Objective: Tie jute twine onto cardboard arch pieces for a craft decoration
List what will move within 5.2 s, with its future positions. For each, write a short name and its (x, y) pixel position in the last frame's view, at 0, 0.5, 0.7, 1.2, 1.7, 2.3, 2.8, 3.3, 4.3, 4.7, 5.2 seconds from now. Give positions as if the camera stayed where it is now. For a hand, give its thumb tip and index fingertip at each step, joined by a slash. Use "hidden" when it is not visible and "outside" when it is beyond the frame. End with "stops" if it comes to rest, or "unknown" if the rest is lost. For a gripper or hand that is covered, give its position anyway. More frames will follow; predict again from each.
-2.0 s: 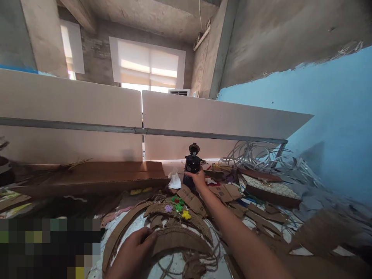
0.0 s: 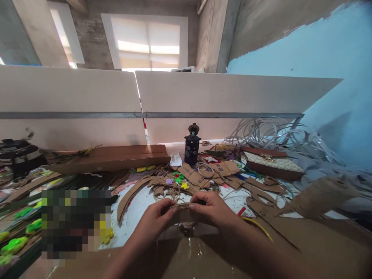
twine-edged cardboard arch: (183, 212) (184, 191) (186, 186) (184, 190) (184, 192) (171, 166) (169, 166) (169, 168) (181, 168) (173, 163) (176, 165)
loose jute twine strand: (173, 223) (173, 223) (175, 218) (175, 220) (175, 220) (173, 219) (172, 219) (173, 219) (183, 211) (177, 206) (178, 218)
left hand: (179, 207)/(178, 214) (166, 194)/(166, 204) (167, 195)/(167, 205) (167, 196)/(166, 203) (167, 196)/(164, 206) (147, 184)/(144, 186) (148, 184)/(144, 186) (149, 185)/(145, 186) (163, 190)/(162, 196) (154, 187)/(154, 195) (155, 188)/(153, 193)
right hand: (190, 206)/(191, 209) (201, 188)/(199, 190) (203, 185)/(201, 187) (201, 188)/(200, 191) (199, 188)/(195, 190) (200, 196)/(198, 198) (199, 201)/(197, 202) (198, 205)/(195, 206) unknown

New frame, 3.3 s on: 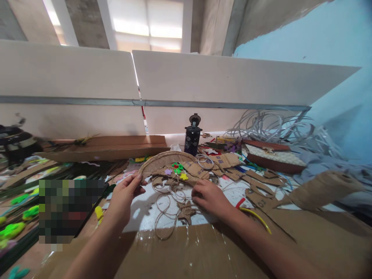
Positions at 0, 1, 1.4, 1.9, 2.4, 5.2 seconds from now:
twine-edged cardboard arch: (167, 158) (180, 159) (172, 153) (175, 156) (178, 158) (212, 185)
loose jute twine strand: (170, 208) (180, 200) (173, 194) (175, 208) (172, 208) hidden
left hand: (146, 175)/(142, 176) (161, 181)/(160, 187) (151, 177)/(151, 185) (152, 178)/(151, 184) (157, 179)/(155, 185) (175, 189)/(170, 200)

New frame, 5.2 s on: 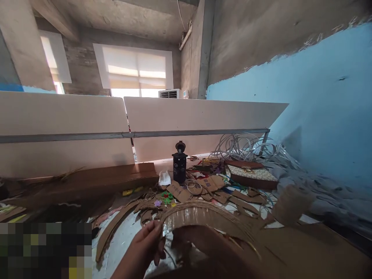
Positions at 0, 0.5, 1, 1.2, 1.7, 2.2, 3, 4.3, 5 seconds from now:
twine-edged cardboard arch: (201, 215) (208, 232) (189, 214) (170, 198) (164, 195) (167, 200) (173, 210) (167, 220) (166, 222)
loose jute twine strand: hidden hidden (188, 232) (191, 223) (187, 221) (186, 223) (158, 223) stops
left hand: (165, 224)/(161, 239) (172, 231)/(170, 242) (157, 219)/(153, 235) (142, 211)/(137, 225) (139, 212)/(133, 220) unknown

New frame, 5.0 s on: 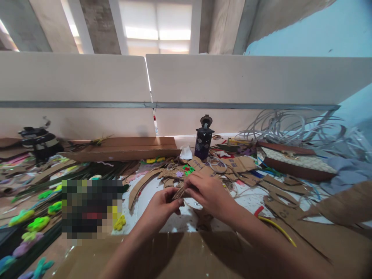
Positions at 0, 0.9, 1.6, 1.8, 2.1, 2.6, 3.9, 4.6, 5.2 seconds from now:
twine-edged cardboard arch: (189, 190) (186, 190) (186, 189) (186, 190) (186, 192) (185, 196) (183, 199) stops
left hand: (187, 200)/(187, 198) (187, 196)/(184, 201) (186, 195)/(185, 200) (185, 194)/(182, 201) (185, 194)/(183, 202) (181, 196)/(184, 201) (180, 194)/(179, 202) stops

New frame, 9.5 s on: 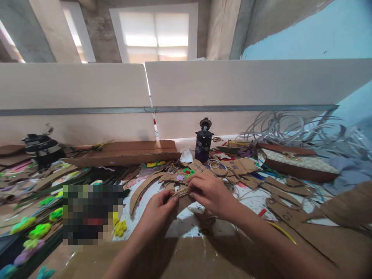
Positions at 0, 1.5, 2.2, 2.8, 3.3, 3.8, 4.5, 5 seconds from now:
twine-edged cardboard arch: (183, 201) (185, 189) (182, 198) (182, 203) stops
right hand: (193, 192)/(190, 194) (199, 162)/(193, 156) (190, 192)/(188, 193) (192, 193)/(188, 192) (191, 191)/(189, 194) (194, 193)/(190, 196) (191, 195)/(189, 192) (191, 196)/(187, 194)

